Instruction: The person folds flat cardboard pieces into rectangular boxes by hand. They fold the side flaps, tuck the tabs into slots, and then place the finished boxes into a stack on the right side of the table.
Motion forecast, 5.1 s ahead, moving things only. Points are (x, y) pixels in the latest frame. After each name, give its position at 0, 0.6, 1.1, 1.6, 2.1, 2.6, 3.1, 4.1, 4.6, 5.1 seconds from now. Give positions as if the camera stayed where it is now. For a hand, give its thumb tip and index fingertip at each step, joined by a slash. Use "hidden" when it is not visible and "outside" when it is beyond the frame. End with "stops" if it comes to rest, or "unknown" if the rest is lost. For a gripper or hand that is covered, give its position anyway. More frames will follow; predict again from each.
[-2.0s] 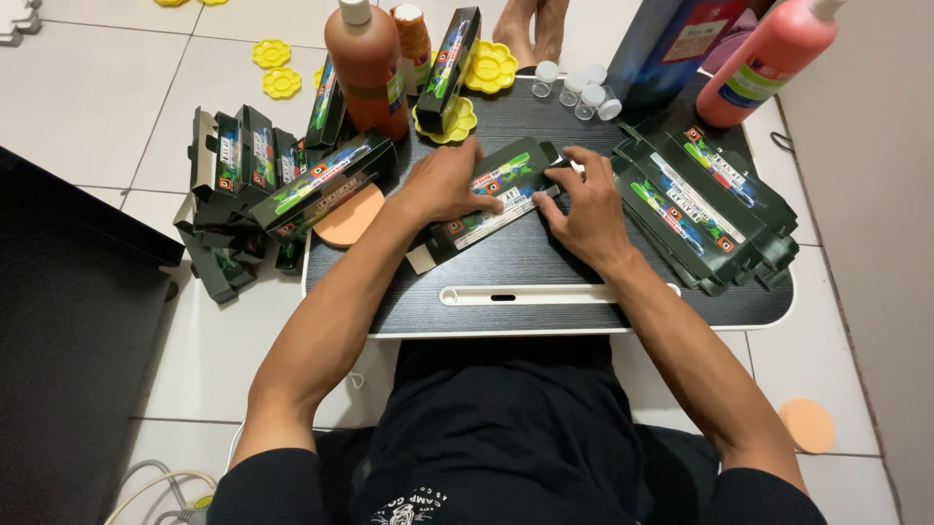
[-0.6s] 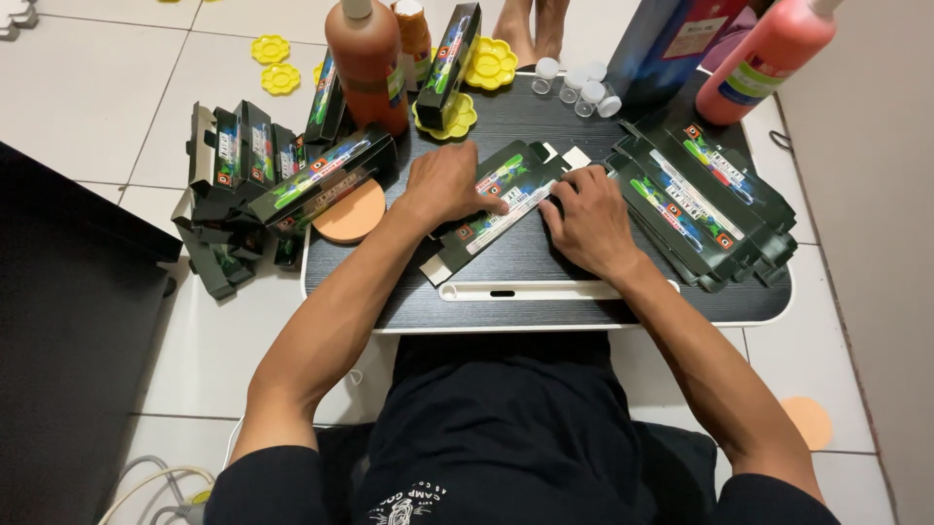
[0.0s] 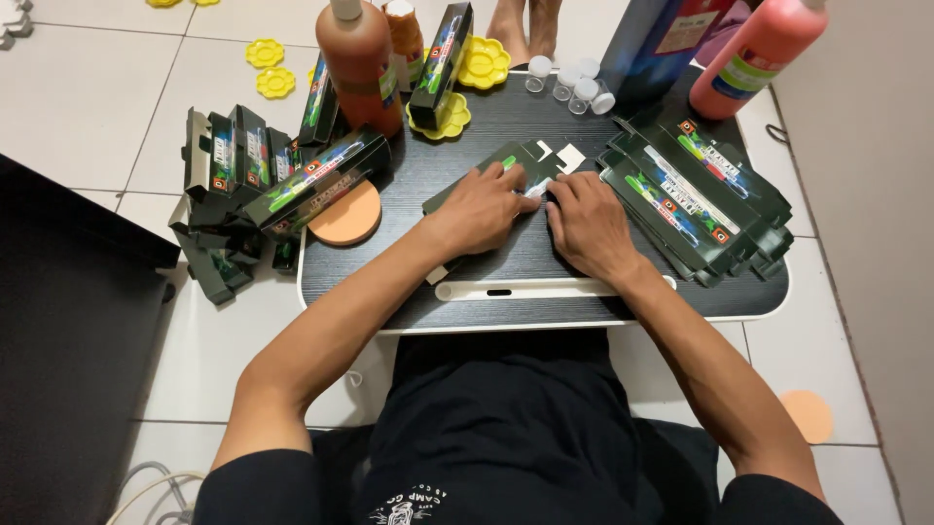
dark green printed cardboard box blank with white inside: (499, 201) (499, 198) (496, 198) (495, 196) (495, 196) (498, 195) (495, 197) (499, 199) (505, 177) (516, 158)
left hand: (513, 213)/(534, 213) (538, 238)/(528, 212) (532, 250)/(517, 217) (518, 262)/(506, 229) (506, 277)/(498, 243) (504, 284)/(487, 248) (494, 293)/(479, 252) (517, 230)/(491, 148) (513, 169)/(511, 129) (516, 157)/(499, 128)
right hand: (550, 204)/(549, 187) (554, 201)/(550, 193) (551, 203)/(549, 190) (552, 205)/(550, 190) (547, 205)/(548, 191) (541, 196)/(556, 194) (535, 191)/(558, 194) (537, 183)/(554, 165) (566, 151)/(602, 107) (521, 253)/(540, 144)

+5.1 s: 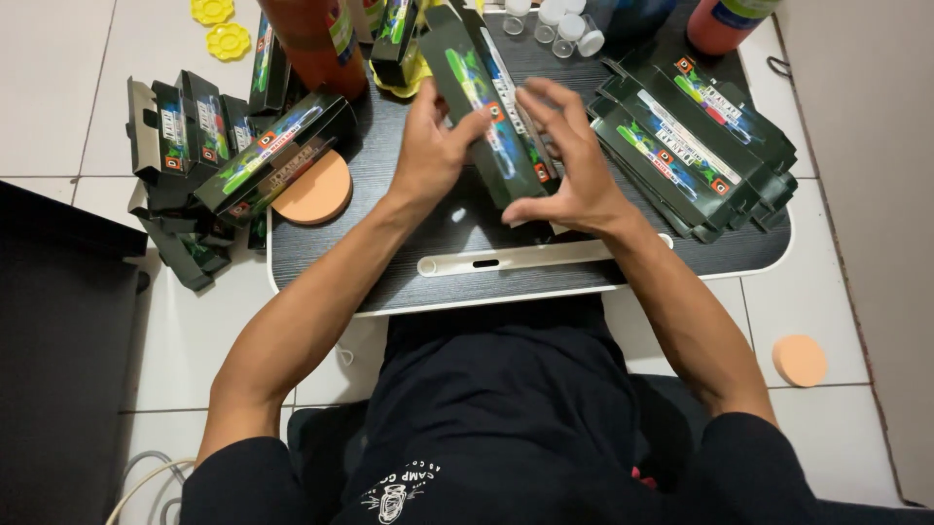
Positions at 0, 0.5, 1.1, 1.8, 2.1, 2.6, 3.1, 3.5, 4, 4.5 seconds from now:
dark green printed cardboard box blank with white inside: (492, 114) (516, 102) (481, 139) (476, 138) (478, 136) (481, 136) (481, 144) stops
left hand: (492, 113)/(471, 79) (484, 185)/(525, 125) (489, 175)/(493, 168) (483, 171)/(484, 157) (491, 167)/(500, 136) (487, 165)/(481, 159) (478, 184)/(477, 169) (476, 174)/(480, 161) (475, 168)/(479, 153) (476, 163)/(478, 152)
right hand: (503, 222)/(518, 96) (562, 138)/(544, 95) (523, 144)/(542, 118) (512, 150)/(511, 149) (512, 145)/(516, 132) (511, 151)/(514, 148) (511, 167)/(515, 162) (515, 165)/(522, 155) (521, 167)/(532, 140) (513, 175)/(521, 154)

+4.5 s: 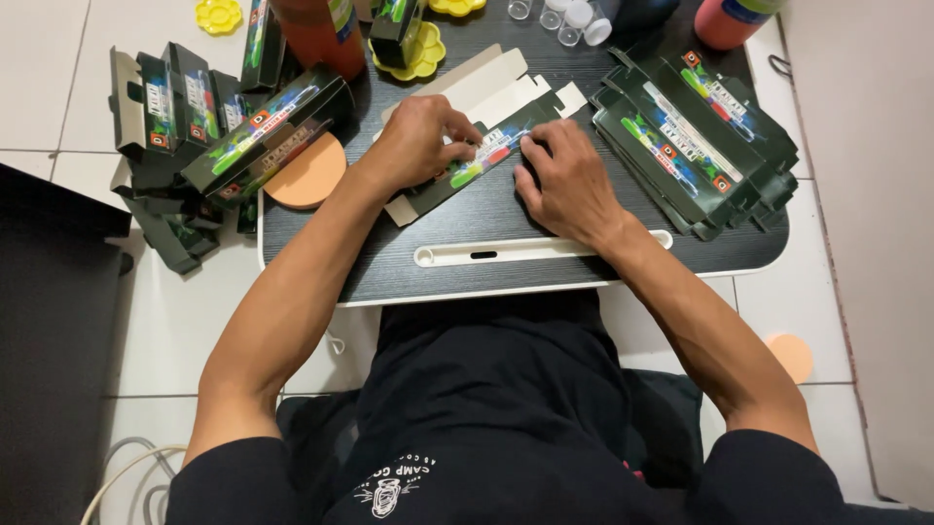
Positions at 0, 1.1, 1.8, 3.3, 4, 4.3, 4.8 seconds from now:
dark green printed cardboard box blank with white inside: (476, 134) (473, 134) (475, 134) (478, 129) (463, 112) (460, 113) (472, 106)
left hand: (477, 153)/(480, 141) (474, 151)/(477, 133) (470, 148)/(471, 128) (494, 161)/(475, 114) (493, 148)/(501, 117) (491, 157)/(478, 167) (503, 131)/(492, 116)
right hand: (516, 167)/(524, 145) (482, 201)/(476, 184) (455, 223)/(447, 202) (519, 151)/(523, 128) (520, 133)/(521, 119) (523, 146)/(524, 139) (530, 107)/(558, 62)

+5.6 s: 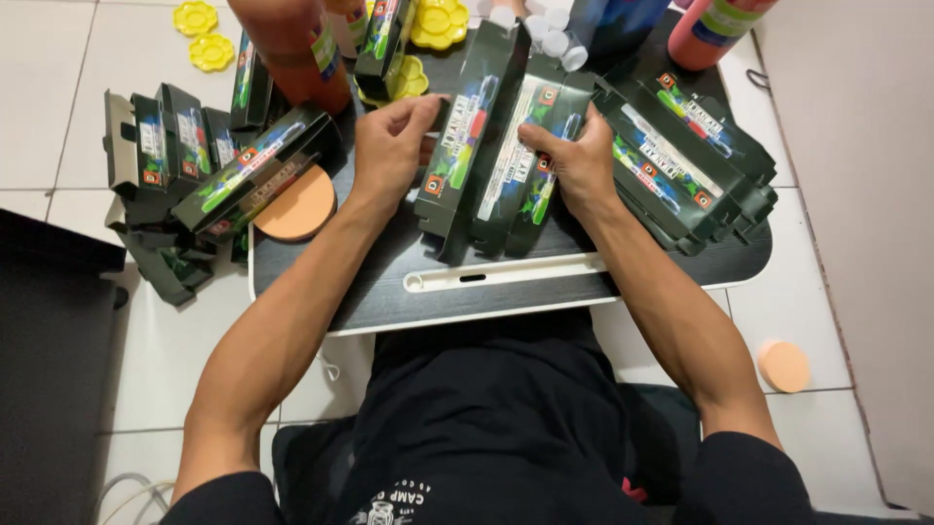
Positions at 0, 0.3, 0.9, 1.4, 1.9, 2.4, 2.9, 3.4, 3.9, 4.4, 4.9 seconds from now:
dark green printed cardboard box blank with white inside: (504, 146) (493, 151) (482, 165) (490, 167) (479, 166) (465, 175) (465, 174) (465, 174) (471, 173) stops
left hand: (436, 97)/(450, 106) (454, 121)/(447, 121) (455, 152)/(426, 135) (453, 168)/(462, 152) (486, 184)/(469, 172) (451, 184)/(464, 173) (445, 190)/(453, 162) (446, 192)/(461, 158) (459, 189)/(458, 170) (463, 196)/(464, 185) (472, 205)/(457, 184)
right hand: (521, 130)/(550, 104) (514, 133)/(544, 104) (517, 142)/(551, 118) (507, 150)/(555, 92) (482, 157)/(487, 128) (465, 169)/(456, 117) (467, 158)/(461, 116) (467, 161)/(463, 115) (462, 157)/(464, 119) (466, 146)/(464, 117) (480, 134)/(467, 100)

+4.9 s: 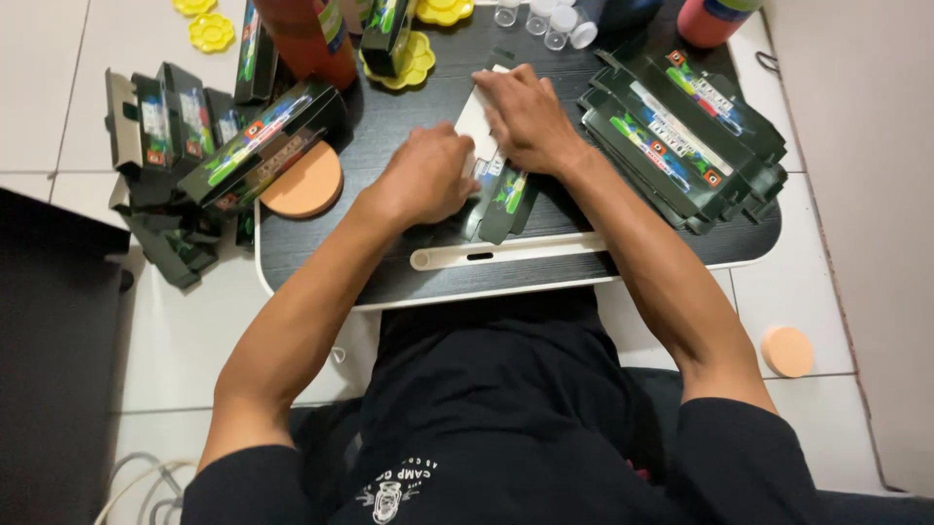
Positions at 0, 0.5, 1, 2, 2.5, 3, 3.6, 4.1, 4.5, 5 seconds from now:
dark green printed cardboard box blank with white inside: (482, 150) (485, 140) (485, 128) (490, 144) stops
left hand: (479, 185)/(463, 164) (455, 142)/(444, 138) (500, 136)/(477, 100) (496, 168)/(487, 148) (487, 163)/(475, 129) (484, 167)/(475, 135) (465, 157)/(453, 167) (461, 174)/(461, 189) (492, 191)/(465, 192) (501, 178)/(479, 153)
right hand: (487, 113)/(474, 78) (513, 100)/(519, 65) (495, 138)/(506, 126) (480, 120)/(466, 94) (478, 109)/(465, 93) (475, 111)/(466, 92) (478, 119)/(468, 96) stops

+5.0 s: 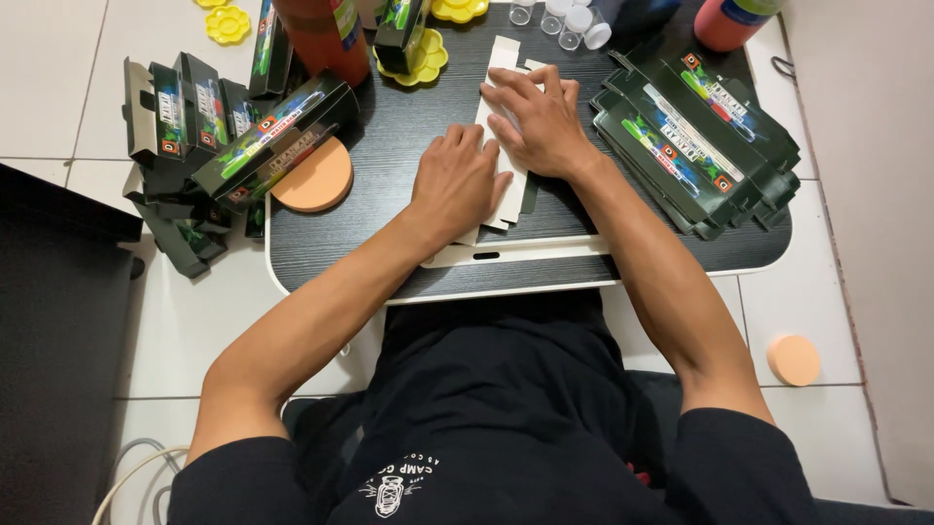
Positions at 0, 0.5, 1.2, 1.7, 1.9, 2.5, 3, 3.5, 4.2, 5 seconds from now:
dark green printed cardboard box blank with white inside: (499, 143) (502, 139) (506, 122) (488, 132) (489, 132) (557, 118) (531, 119) (517, 123) (511, 146) (521, 127)
left hand: (512, 176)/(490, 150) (535, 185)/(479, 163) (514, 165)/(480, 113) (460, 105)/(473, 117) (475, 106)/(478, 107) (537, 168)/(531, 109) (503, 103)/(472, 85) (498, 114)/(481, 97) (453, 72)/(434, 123) (486, 99)/(448, 134)
right hand: (488, 119)/(481, 91) (525, 104)/(516, 80) (549, 94)/(544, 81) (497, 140)/(512, 116) (491, 144)/(501, 120) (619, 30)/(534, 56) (536, 118)/(531, 77) (523, 115)/(535, 99) (512, 147)/(507, 109) (525, 124)/(532, 95)

